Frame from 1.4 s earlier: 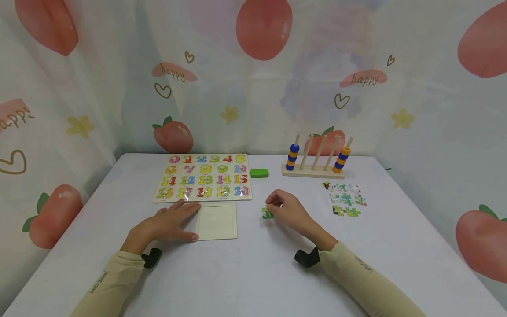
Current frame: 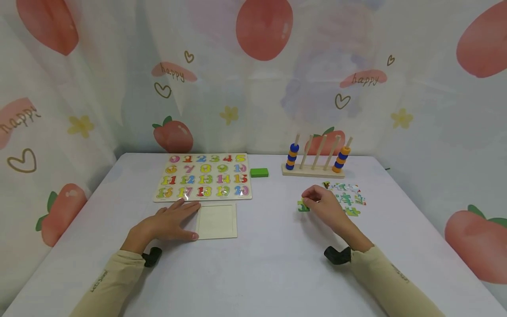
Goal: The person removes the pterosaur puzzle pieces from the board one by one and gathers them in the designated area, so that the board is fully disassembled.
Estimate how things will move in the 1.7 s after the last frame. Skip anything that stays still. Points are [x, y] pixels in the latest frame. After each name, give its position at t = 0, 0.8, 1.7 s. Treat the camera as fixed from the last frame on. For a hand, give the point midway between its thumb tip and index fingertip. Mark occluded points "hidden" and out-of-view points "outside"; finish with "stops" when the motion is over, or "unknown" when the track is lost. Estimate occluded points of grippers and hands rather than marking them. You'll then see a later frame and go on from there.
green jigsaw puzzle piece: [303, 205] [329, 203] [366, 203]
right hand: [311, 197] [336, 193] [374, 195]

